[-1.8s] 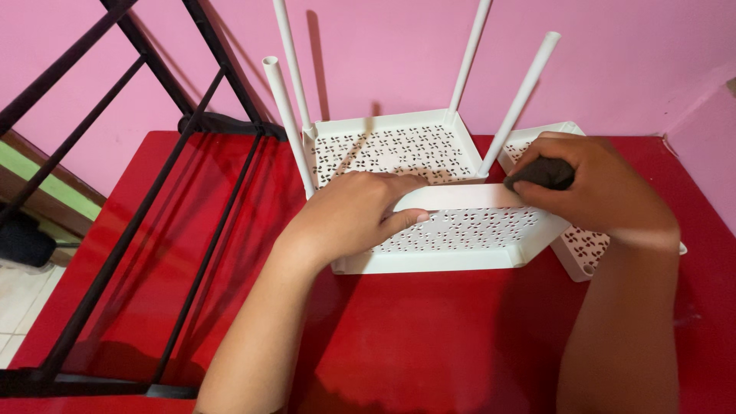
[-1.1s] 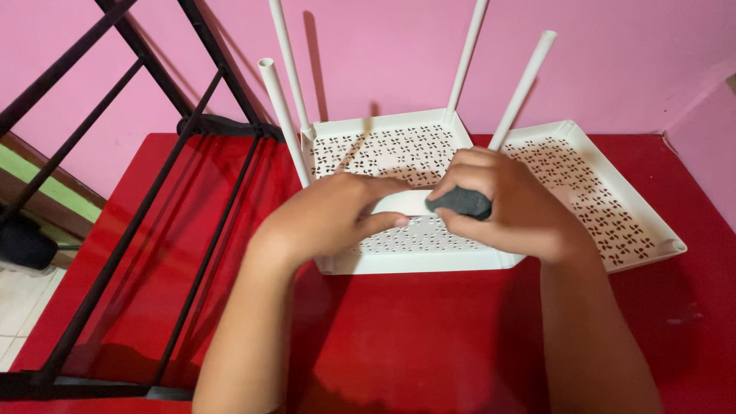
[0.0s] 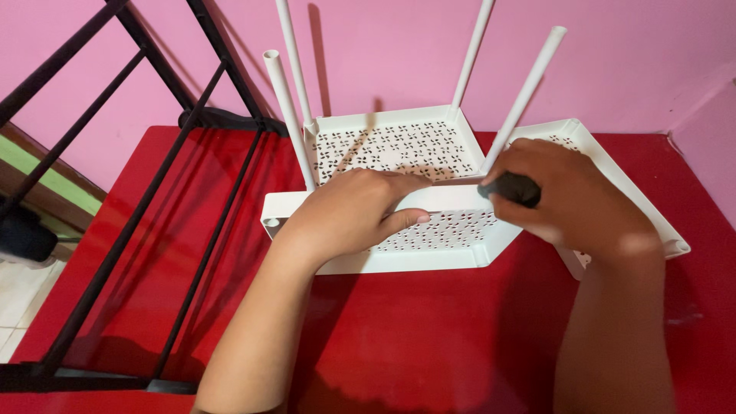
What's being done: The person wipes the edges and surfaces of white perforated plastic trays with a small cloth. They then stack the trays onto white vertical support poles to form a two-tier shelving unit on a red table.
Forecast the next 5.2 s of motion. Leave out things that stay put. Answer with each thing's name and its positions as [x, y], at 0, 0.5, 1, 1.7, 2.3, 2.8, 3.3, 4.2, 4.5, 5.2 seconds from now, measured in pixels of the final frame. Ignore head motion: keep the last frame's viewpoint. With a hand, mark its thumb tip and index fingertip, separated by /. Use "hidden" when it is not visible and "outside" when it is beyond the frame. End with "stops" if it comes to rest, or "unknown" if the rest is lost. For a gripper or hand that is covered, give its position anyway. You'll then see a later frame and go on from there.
white perforated plastic tray: [403, 230] [403, 232] [403, 232] [403, 232] [402, 232] [451, 170] [455, 160] [413, 171] [421, 175] [413, 170]
small dark gray cloth: [513, 189] [479, 207] [495, 188] [515, 185] [564, 183] [625, 121] [610, 129] [508, 181] [519, 165] [512, 175]
left hand: [430, 221]/[433, 188] [432, 224]/[433, 194] [427, 225]/[433, 192] [429, 219]/[430, 193] [428, 220]/[431, 192] [419, 158]/[427, 115] [422, 146]/[431, 104] [438, 191]/[422, 126] [455, 198]/[436, 135] [441, 189]/[420, 127]
right hand: [490, 204]/[496, 188] [466, 231]/[460, 212] [471, 205]/[476, 195] [489, 202]/[491, 184] [537, 203]/[534, 189] [588, 115]/[598, 95] [568, 124]/[609, 85] [498, 183]/[479, 155] [512, 170]/[497, 119] [508, 189]/[485, 136]

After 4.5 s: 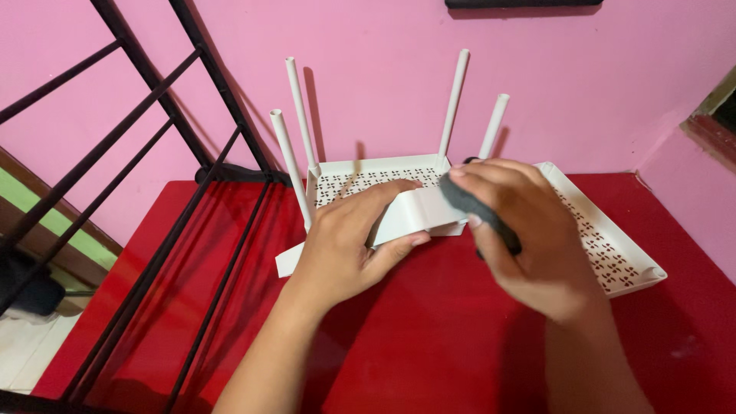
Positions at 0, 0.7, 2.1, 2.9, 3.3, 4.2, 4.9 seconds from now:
white perforated plastic tray: [400, 219] [394, 215] [406, 217] [435, 208] [433, 214] [398, 216] [405, 229]
small dark gray cloth: [477, 209] [473, 217] [541, 180] [546, 168] [521, 200] [450, 224] [463, 229]
left hand: [428, 237]/[411, 187] [417, 230]/[398, 182] [351, 189]/[348, 158] [332, 173]/[350, 140] [396, 193]/[379, 157] [385, 193]/[364, 160] [400, 224]/[369, 191]
right hand: [473, 214]/[456, 175] [472, 229]/[448, 188] [526, 177]/[523, 142] [515, 170]/[547, 120] [505, 182]/[524, 155] [426, 229]/[422, 187] [453, 239]/[427, 211]

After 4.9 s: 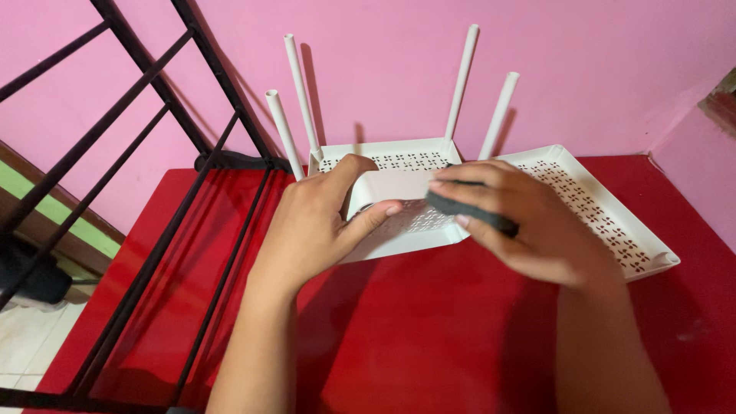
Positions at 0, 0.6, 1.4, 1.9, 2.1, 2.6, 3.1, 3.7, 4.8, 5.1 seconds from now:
white perforated plastic tray: [408, 213] [421, 232] [418, 234] [431, 233] [423, 236] [423, 236] [428, 236] [455, 248] [418, 312] [414, 275]
small dark gray cloth: [469, 212] [427, 223] [435, 211] [455, 210] [426, 219] [438, 212] [469, 197] [568, 228] [531, 253] [514, 253]
left hand: [404, 208]/[371, 173] [381, 254]/[376, 211] [409, 234]/[386, 214] [398, 237]/[387, 214] [413, 229]/[387, 214] [411, 225]/[388, 205] [406, 222]/[377, 215] [431, 275]/[400, 256] [374, 259]/[386, 257] [359, 245]/[369, 241]
right hand: [458, 222]/[431, 193] [422, 235]/[398, 213] [426, 215]/[410, 194] [443, 211]/[431, 196] [420, 228]/[401, 206] [432, 219]/[412, 202] [462, 204]/[448, 188] [554, 200]/[553, 186] [521, 242]/[523, 223] [516, 245]/[518, 218]

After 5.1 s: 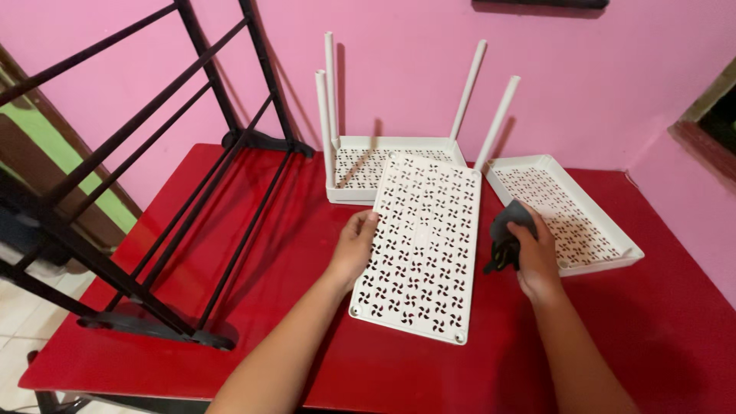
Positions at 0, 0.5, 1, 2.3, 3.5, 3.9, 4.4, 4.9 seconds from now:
white perforated plastic tray: [420, 245] [416, 228] [423, 231] [433, 234] stops
small dark gray cloth: [508, 232] [483, 238] [473, 244] [397, 170] [403, 181] [397, 185] [400, 194] [403, 197]
left hand: [374, 214]/[382, 214] [365, 215]/[366, 212] [377, 229]/[367, 218] [391, 217]/[375, 186] stops
right hand: [511, 224]/[514, 203] [473, 240]/[481, 212] [483, 267]/[463, 237] [398, 183]/[390, 160] [412, 209]/[397, 171] [407, 207]/[390, 180] [409, 211]/[394, 192] [411, 213]/[395, 197]

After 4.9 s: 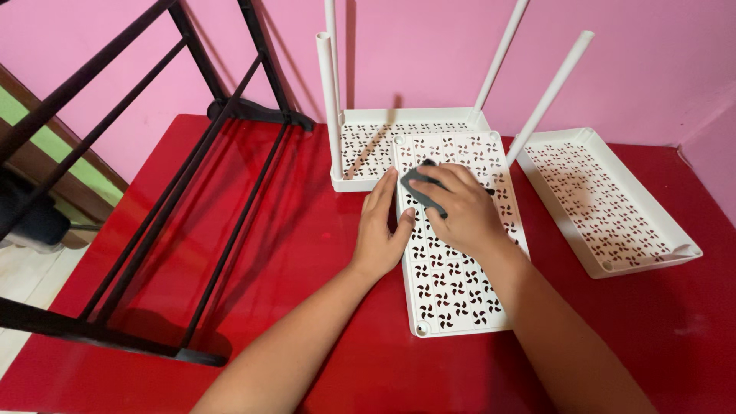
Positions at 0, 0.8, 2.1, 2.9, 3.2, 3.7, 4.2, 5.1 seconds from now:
white perforated plastic tray: [461, 230] [459, 230] [467, 233] [466, 231] [464, 230] [461, 231] [459, 233] [446, 228]
small dark gray cloth: [423, 186] [438, 189] [457, 178] [426, 192] [440, 205] [430, 204] [426, 211] [414, 209]
left hand: [410, 210]/[391, 171] [411, 212]/[392, 171] [414, 212]/[402, 177] [416, 211]/[426, 173] [440, 226]/[444, 186] [420, 231]/[443, 200] [422, 238]/[446, 213] [409, 243]/[428, 212]
right hand: [432, 205]/[414, 186] [443, 197]/[434, 185] [470, 172]/[464, 158] [462, 244]/[461, 213] [452, 256]/[459, 216] [451, 258]/[457, 220] [450, 258]/[460, 224] [473, 242]/[490, 198]

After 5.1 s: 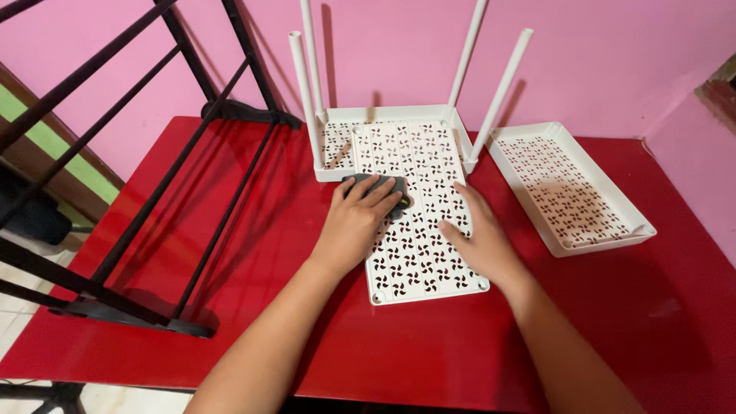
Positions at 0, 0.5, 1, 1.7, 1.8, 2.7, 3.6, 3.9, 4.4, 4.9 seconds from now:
small dark gray cloth: [385, 192] [376, 194] [378, 205] [378, 209] [383, 213] [386, 226] [386, 218] [390, 224] stops
left hand: [381, 224]/[397, 194] [377, 223]/[393, 199] [379, 233]/[397, 212] [372, 236]/[388, 216] [376, 240]/[394, 220] [375, 245]/[397, 223] [390, 246]/[410, 226] [385, 242]/[399, 226] [384, 243]/[399, 225] [382, 250]/[401, 230]
right hand: [441, 222]/[456, 181] [437, 223]/[449, 188] [438, 222]/[450, 188] [437, 224]/[450, 189] [437, 223]/[450, 189] [443, 217]/[457, 185] [447, 219]/[458, 194] [438, 228]/[444, 193] stops

